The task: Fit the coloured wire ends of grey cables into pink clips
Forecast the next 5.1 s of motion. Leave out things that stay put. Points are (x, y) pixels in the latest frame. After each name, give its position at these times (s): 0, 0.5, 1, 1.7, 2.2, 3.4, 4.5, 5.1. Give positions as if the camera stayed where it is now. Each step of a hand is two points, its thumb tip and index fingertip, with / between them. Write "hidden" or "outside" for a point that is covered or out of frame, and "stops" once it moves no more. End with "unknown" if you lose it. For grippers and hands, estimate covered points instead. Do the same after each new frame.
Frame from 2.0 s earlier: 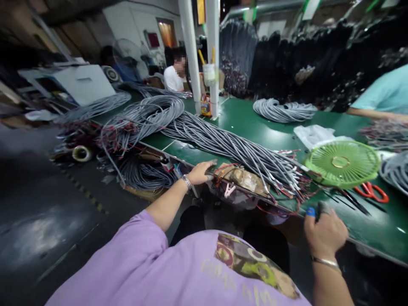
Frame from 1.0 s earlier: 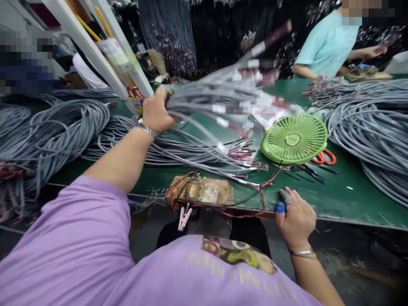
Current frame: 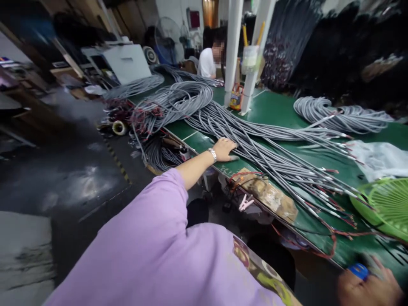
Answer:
three grey cables with coloured wire ends: hidden (211, 152) (202, 160) (258, 98) (264, 151) (191, 181) (193, 186) (196, 185)
left hand: (236, 158)/(236, 147) (217, 155)/(210, 154) (207, 162)/(197, 166) (253, 106)/(241, 110) (265, 163)/(256, 154) (227, 234)/(224, 223) (225, 228)/(217, 232) (225, 216)/(221, 219)

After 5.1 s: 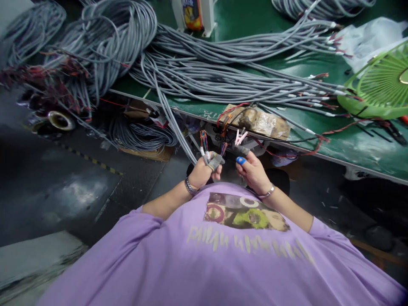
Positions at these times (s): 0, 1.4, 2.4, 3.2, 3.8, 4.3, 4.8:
left hand: (223, 157)/(221, 162) (233, 170)/(230, 167) (241, 174)/(232, 169) (238, 173)/(228, 175) (236, 167)/(227, 165) (228, 157)/(222, 159) (232, 161)/(225, 163)
right hand: (236, 158)/(235, 151) (221, 168)/(223, 162) (228, 161)/(233, 159) (227, 159)/(230, 159) (226, 160)/(230, 159) (227, 161)/(232, 163) (227, 160)/(231, 157)

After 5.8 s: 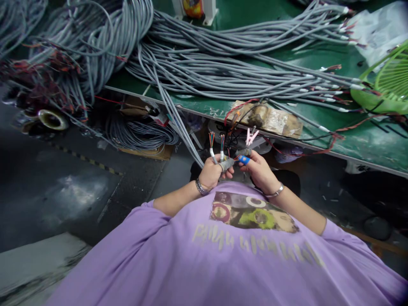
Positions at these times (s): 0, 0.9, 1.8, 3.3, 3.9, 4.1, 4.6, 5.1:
three grey cables with coloured wire ends: (186, 139) (188, 135) (191, 136) (190, 138) (194, 132) (193, 133) stops
left hand: (237, 160)/(230, 165) (236, 159)/(230, 164) (240, 158)/(233, 164) (245, 169)/(236, 172) (250, 154)/(243, 155) (249, 156)/(242, 159) stops
right hand: (237, 157)/(238, 155) (251, 147)/(245, 153) (239, 156)/(241, 158) (242, 154)/(248, 150) (258, 125)/(243, 137) (255, 124)/(245, 135) (261, 123)/(246, 134) (269, 128)/(249, 139)

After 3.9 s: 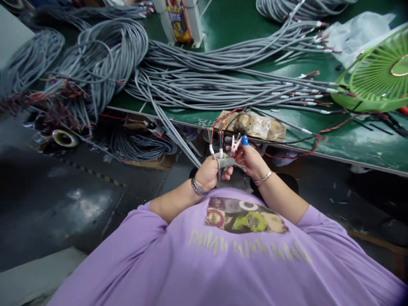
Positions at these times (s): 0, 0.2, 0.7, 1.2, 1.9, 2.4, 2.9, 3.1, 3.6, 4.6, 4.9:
left hand: (235, 160)/(231, 161) (235, 162)/(230, 164) (235, 163)/(231, 165) (236, 163)/(230, 165) (235, 163)/(230, 165) (236, 168)/(230, 171) (229, 169)/(223, 173) (231, 164)/(226, 168) (232, 162)/(228, 165) (231, 158)/(226, 164) (232, 156)/(227, 162)
right hand: (242, 132)/(231, 144) (240, 132)/(232, 142) (245, 130)/(233, 141) (254, 134)/(236, 146) (253, 148)/(244, 159) (245, 150)/(242, 157) (240, 141)/(230, 157) (242, 132)/(231, 147) (241, 129)/(235, 141) stops

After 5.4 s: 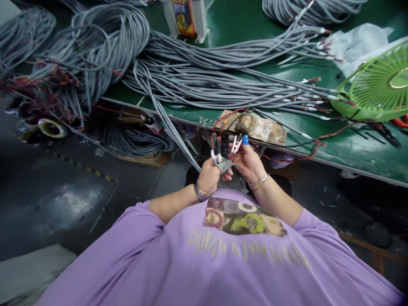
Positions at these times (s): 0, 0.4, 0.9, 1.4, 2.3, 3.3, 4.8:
left hand: (234, 160)/(228, 166) (233, 164)/(226, 169) (237, 174)/(229, 176) (235, 164)/(229, 167) (238, 163)/(231, 166) (232, 156)/(226, 161) (235, 155)/(229, 162)
right hand: (242, 133)/(234, 142) (251, 136)/(232, 149) (228, 166)/(229, 166) (246, 137)/(233, 150) (242, 134)/(234, 143) (242, 132)/(235, 145) (245, 135)/(233, 146)

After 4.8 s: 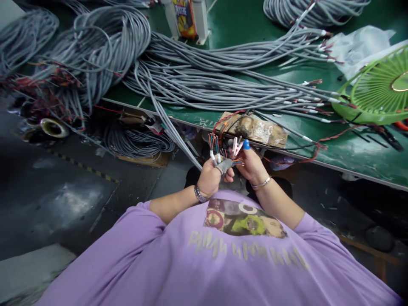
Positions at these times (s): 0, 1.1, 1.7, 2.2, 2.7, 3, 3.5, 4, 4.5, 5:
left hand: (235, 157)/(228, 165) (234, 170)/(226, 175) (231, 166)/(225, 171) (233, 177)/(227, 177) (228, 169)/(224, 173) (225, 165)/(222, 169) (223, 161)/(220, 165) (228, 167)/(222, 170) (236, 162)/(229, 168) (236, 162)/(230, 166)
right hand: (245, 137)/(233, 148) (232, 167)/(232, 166) (233, 171)/(231, 167) (224, 169)/(227, 170) (223, 165)/(226, 166) (226, 164)/(230, 168) (225, 170)/(230, 172) (224, 163)/(230, 165) (239, 143)/(235, 153) (244, 133)/(233, 145)

